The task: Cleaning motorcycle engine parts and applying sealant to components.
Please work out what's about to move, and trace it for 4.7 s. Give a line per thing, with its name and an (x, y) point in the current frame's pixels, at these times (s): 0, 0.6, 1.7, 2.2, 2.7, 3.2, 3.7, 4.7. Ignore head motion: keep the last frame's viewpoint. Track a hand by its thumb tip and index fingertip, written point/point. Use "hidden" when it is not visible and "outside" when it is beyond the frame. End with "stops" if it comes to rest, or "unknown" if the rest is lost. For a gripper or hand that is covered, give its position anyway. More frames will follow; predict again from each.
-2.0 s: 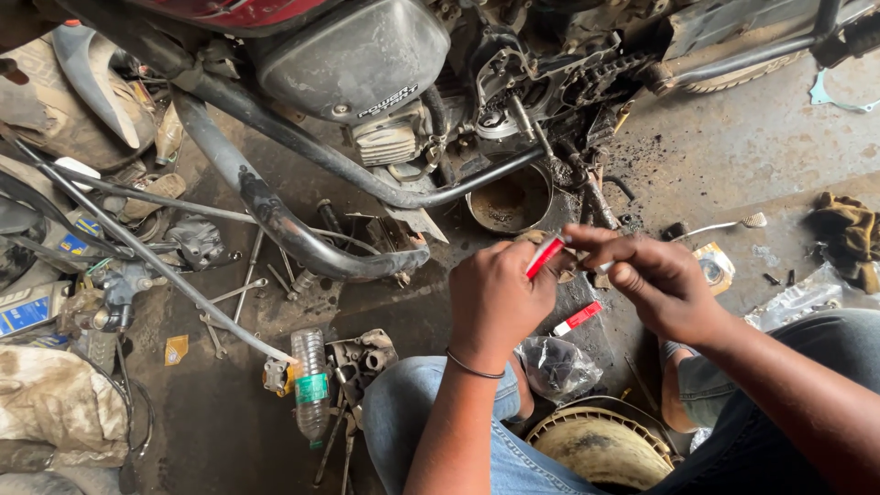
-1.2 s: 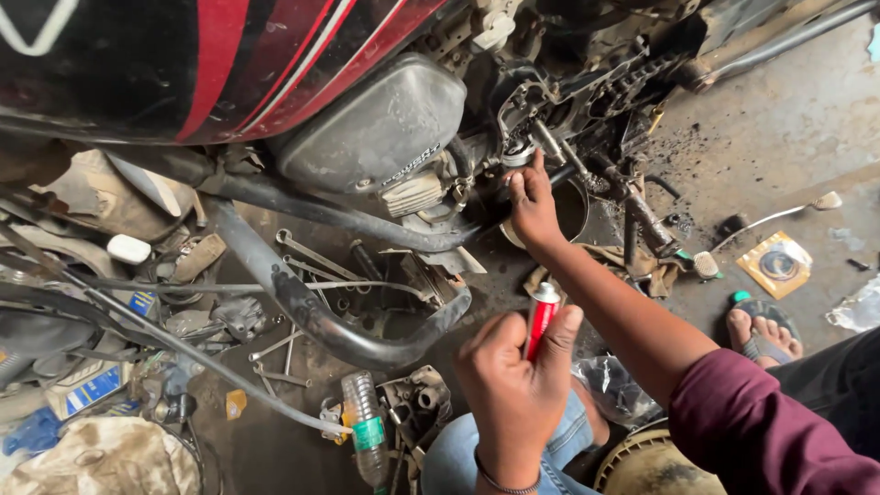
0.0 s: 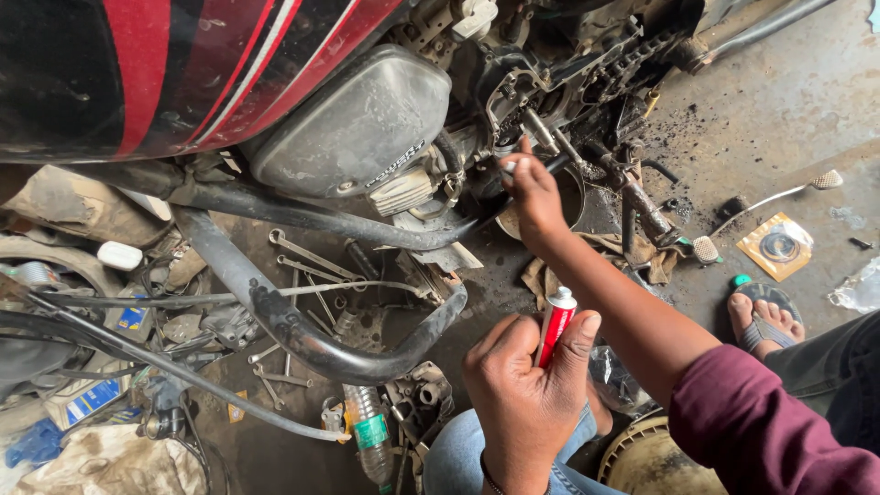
red and white sealant tube: (554, 327) (559, 326) (564, 324) (566, 323) (514, 324) (494, 341) (507, 365) (435, 356)
small white tube cap: (509, 166) (540, 161) hidden hidden (565, 196) hidden hidden (525, 148)
left hand: (592, 314)/(547, 360) (596, 310)/(554, 354) (602, 311)/(560, 351) (604, 310)/(564, 351) (497, 302)/(532, 335) (455, 319)/(514, 356) (464, 349)/(523, 375) (398, 334)/(455, 365)
right hand: (521, 159)/(503, 166) (548, 156)/(530, 163) (511, 142)/(525, 139) (511, 144)/(525, 141) (583, 186)/(561, 180) (666, 445)/(622, 399) (598, 446)/(584, 397) (543, 144)/(519, 150)

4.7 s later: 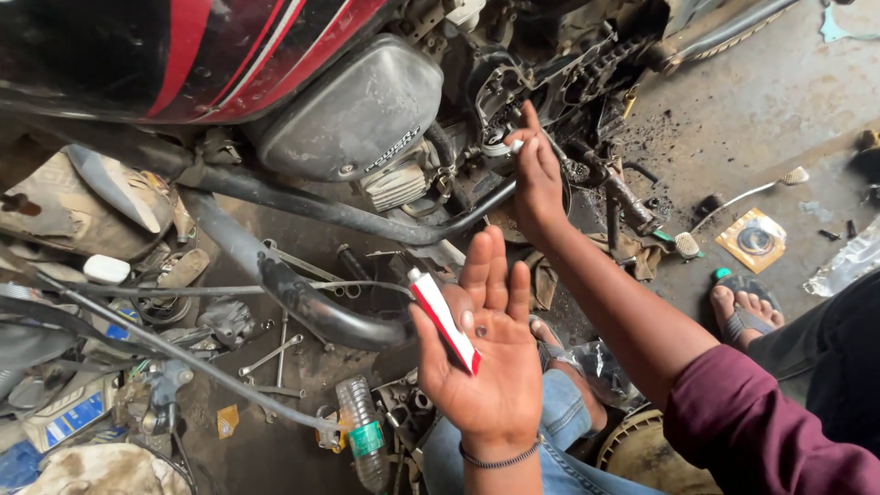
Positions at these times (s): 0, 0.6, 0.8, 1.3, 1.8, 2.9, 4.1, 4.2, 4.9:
small white tube cap: (516, 144) (509, 136) (501, 138) hidden hidden hidden hidden hidden (572, 212)
right hand: (533, 139)/(510, 147) (525, 127)/(502, 134) (515, 128)/(493, 136) (496, 134)/(492, 140) (492, 140)/(501, 145) (490, 147)/(510, 139) (493, 143)/(508, 135) (494, 143)/(509, 137) (577, 203)/(551, 187)

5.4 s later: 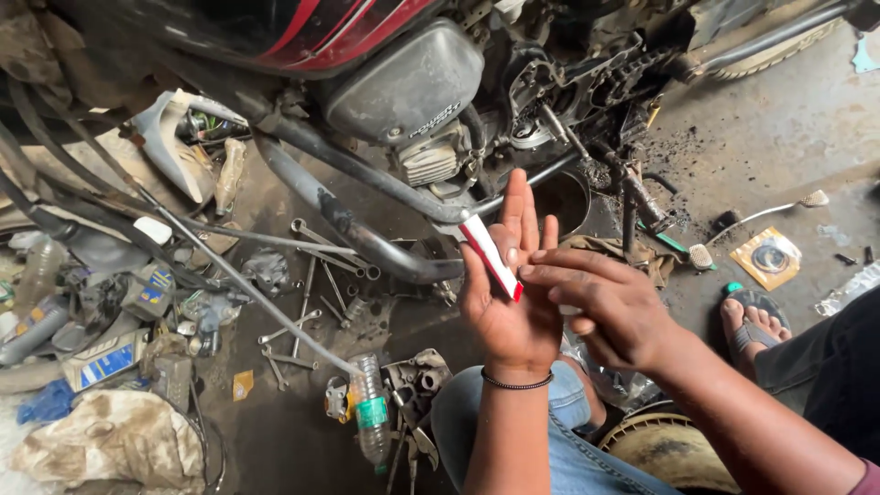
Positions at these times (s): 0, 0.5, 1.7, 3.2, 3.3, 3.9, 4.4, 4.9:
red and white sealant tube: (491, 256) (474, 252) (474, 262) stops
small white tube cap: (569, 311) (590, 230) (538, 158) hidden hidden hidden hidden hidden
left hand: (457, 240)/(506, 263) (445, 240)/(496, 245) (442, 251)/(495, 270) stops
right hand: (569, 324)/(557, 293) (614, 215)/(588, 228) (552, 149)/(534, 159) (527, 153)/(545, 129) (526, 154)/(544, 128) (526, 155)/(543, 127) (528, 159)/(535, 157) (527, 158)/(540, 130)

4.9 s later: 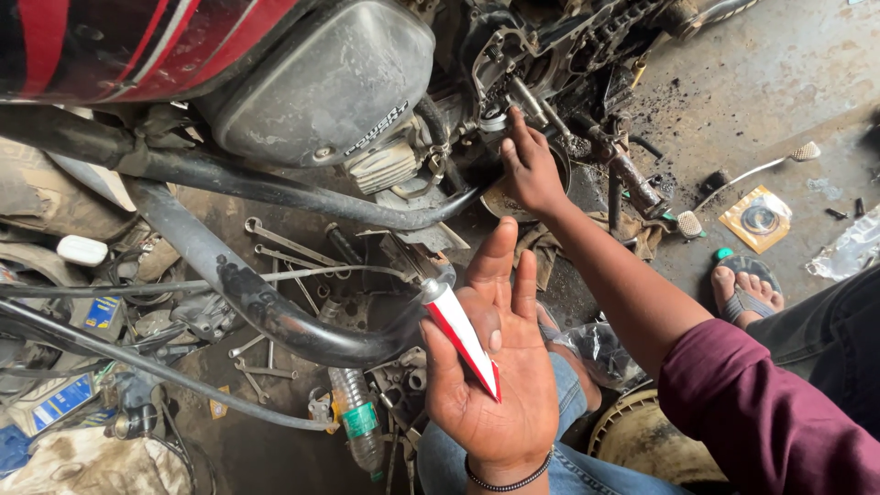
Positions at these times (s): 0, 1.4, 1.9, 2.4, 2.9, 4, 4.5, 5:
red and white sealant tube: (461, 338) (457, 334) (461, 331) (468, 324) (500, 285) (664, 332) (592, 320) (412, 234)
left hand: (415, 325)/(487, 347) (414, 322)/(486, 340) (417, 321)/(488, 337) (424, 315)/(493, 327) (472, 287)/(520, 265) (684, 340)/(683, 312) (611, 327)/(611, 304) (424, 241)/(431, 249)
right hand: (504, 144)/(516, 108) (519, 131)/(505, 128) (527, 138)/(519, 117) (529, 120)/(539, 77) (594, 124)/(587, 124) (754, 352)/(783, 338) (733, 364)/(767, 351) outside

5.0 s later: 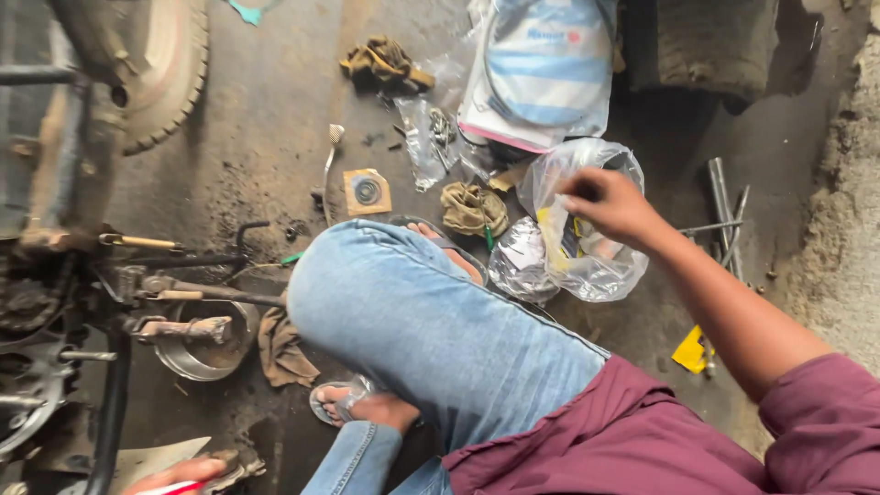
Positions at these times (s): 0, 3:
red and white sealant tube: (176, 488) outside
left hand: (189, 479)/(214, 462) outside
right hand: (566, 207)/(564, 195) (483, 157)/(472, 142)

